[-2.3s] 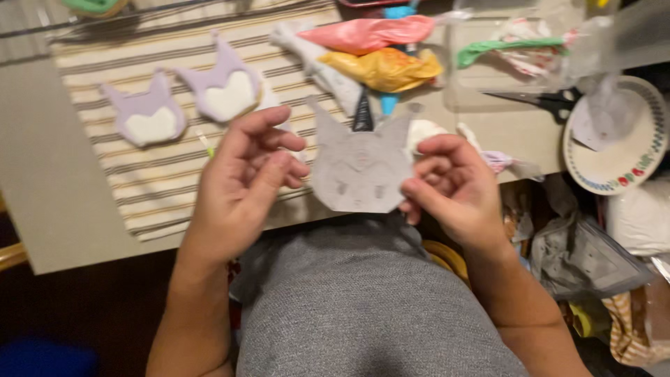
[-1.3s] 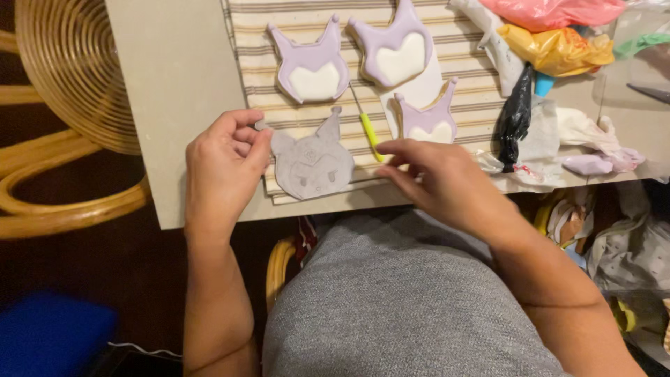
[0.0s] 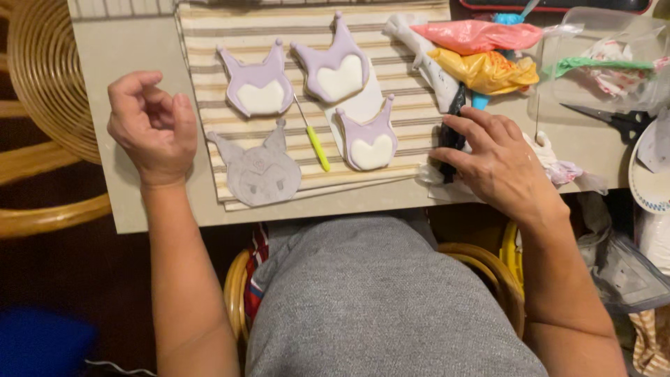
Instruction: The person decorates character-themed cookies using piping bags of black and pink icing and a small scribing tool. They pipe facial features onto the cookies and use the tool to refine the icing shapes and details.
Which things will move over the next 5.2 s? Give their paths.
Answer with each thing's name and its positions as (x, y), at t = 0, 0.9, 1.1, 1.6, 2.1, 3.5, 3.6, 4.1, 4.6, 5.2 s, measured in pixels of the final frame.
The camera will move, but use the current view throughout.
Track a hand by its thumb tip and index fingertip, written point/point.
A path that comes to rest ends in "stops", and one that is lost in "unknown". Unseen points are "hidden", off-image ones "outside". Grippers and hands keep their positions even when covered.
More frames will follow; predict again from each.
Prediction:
black icing piping bag: (452, 134) (471, 118) (522, 87) (515, 117) (460, 102) (451, 111) (443, 109) (416, 108) (412, 100) (407, 95)
left hand: (180, 92)/(154, 84) (195, 92)/(175, 70) (200, 95)/(180, 70) (362, 170)/(362, 138) (423, 144)/(405, 133) (361, 165)/(363, 106) (361, 168)/(365, 101) (235, 84)/(210, 39) (277, 110)/(284, 84) (262, 98)/(268, 75)
right hand: (459, 171)/(434, 151) (489, 139)/(492, 127) (541, 120)/(528, 98) (604, 84)/(541, 105) (538, 93)/(480, 107) (554, 122)/(490, 139) (542, 126)/(484, 138) (526, 122)/(468, 137) (519, 124)/(458, 139) (509, 126)/(453, 133)

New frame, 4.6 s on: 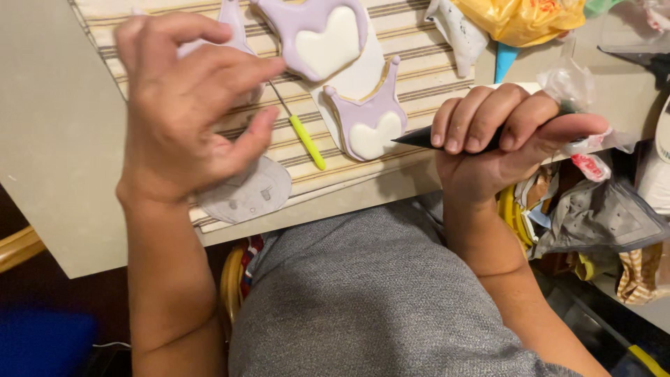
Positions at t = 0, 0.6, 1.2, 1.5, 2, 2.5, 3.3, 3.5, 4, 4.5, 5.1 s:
black icing piping bag: (476, 138) (471, 137) (463, 136) (462, 135) (459, 137) (457, 139) (586, 128) (534, 95) (471, 139) (458, 138) (457, 136)
left hand: (260, 113)/(267, 79) (235, 95)/(239, 61) (234, 92)/(240, 62) (228, 94)/(236, 63) (227, 97)/(230, 68) (225, 96)/(229, 70) (228, 91)/(230, 64) (229, 90)/(231, 63) (219, 94)/(224, 65) stops
right hand: (600, 143)/(504, 145) (587, 145)/(501, 139) (576, 150)/(496, 141) (575, 152)/(494, 140) (585, 157)/(488, 149) (580, 159)/(483, 153) (658, 125)/(638, 133) (646, 59)/(613, 76) (612, 153)/(512, 147) (588, 171)/(490, 159) (587, 165)/(488, 156)

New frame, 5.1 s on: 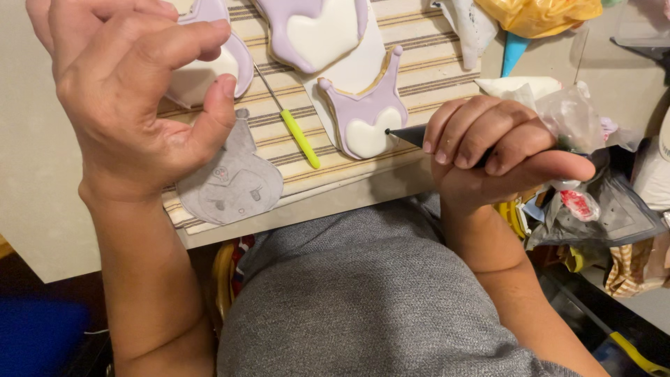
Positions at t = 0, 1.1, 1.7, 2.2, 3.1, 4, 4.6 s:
black icing piping bag: (464, 140) (467, 140) (465, 141) (467, 143) (466, 152) (488, 139) (493, 130)
right hand: (606, 180)/(497, 163) (604, 178)/(501, 162) (601, 172)/(496, 157) (602, 175)/(496, 164) (625, 169)/(503, 163) (652, 152)/(537, 145) (660, 128)/(548, 133)

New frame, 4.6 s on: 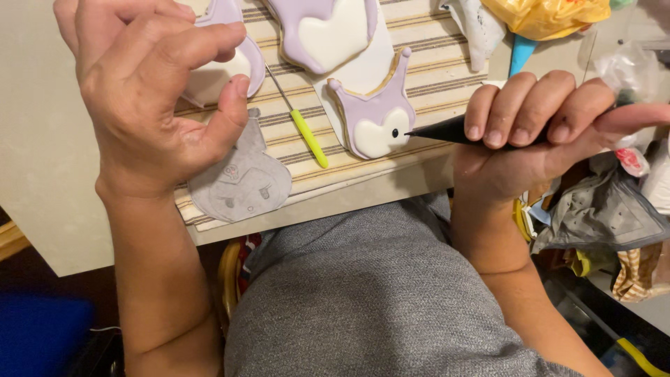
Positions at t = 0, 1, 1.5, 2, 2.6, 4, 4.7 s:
black icing piping bag: (497, 130) (451, 143) (451, 145) (449, 145) (452, 143) (468, 143) (586, 109)
yellow-green scribing tool: (303, 127) (303, 127) (303, 127) (303, 127) (303, 127) (303, 127) (318, 151)
left hand: (220, 87)/(222, 57) (219, 88)/(220, 57) (221, 87)/(225, 55) (222, 88)/(227, 52) (223, 88)/(229, 53) (223, 88)/(225, 55) (312, 146)/(315, 135)
right hand: (665, 128)/(553, 133) (597, 153)/(486, 154) (592, 157)/(483, 162) (590, 155)/(482, 162) (591, 157)/(485, 158) (623, 160)/(515, 152) outside/(620, 117)

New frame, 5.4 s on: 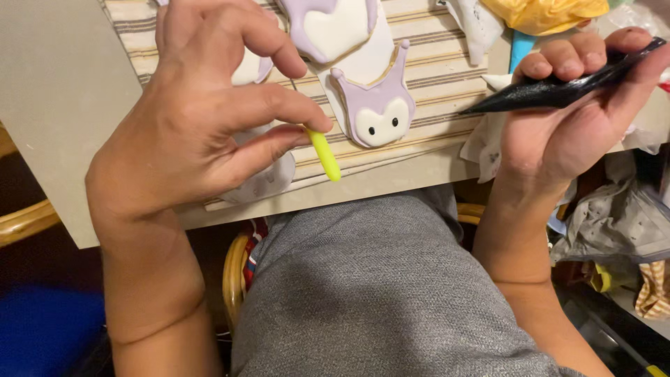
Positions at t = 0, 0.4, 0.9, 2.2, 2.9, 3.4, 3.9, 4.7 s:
black icing piping bag: (560, 88) (500, 117) (524, 107) (579, 105) (626, 70) (563, 27) (528, 53) (528, 53)
yellow-green scribing tool: (318, 141) (162, 51) (112, 12) (126, 11) (124, 14) (129, 20) (415, 138) (458, 110)
icing-stained white paper towel: (490, 136) (490, 136) (490, 136) (490, 136) (506, 115) (474, 72) (475, 51) (475, 51)
left hand: (304, 143)/(316, 119) (196, 57)/(171, 33) (159, 26)/(133, 5) (160, 13)/outside (156, 12)/outside (159, 22)/(136, 6) (414, 155)/(411, 125) (213, 15)/outside
right hand: outside/(593, 88) (627, 95)/(538, 117) (667, 52)/(587, 92) outside/(611, 95) (543, 79)/(619, 55) (526, 50)/(558, 38) (411, 172)/(405, 100) (431, 108)/(458, 102)

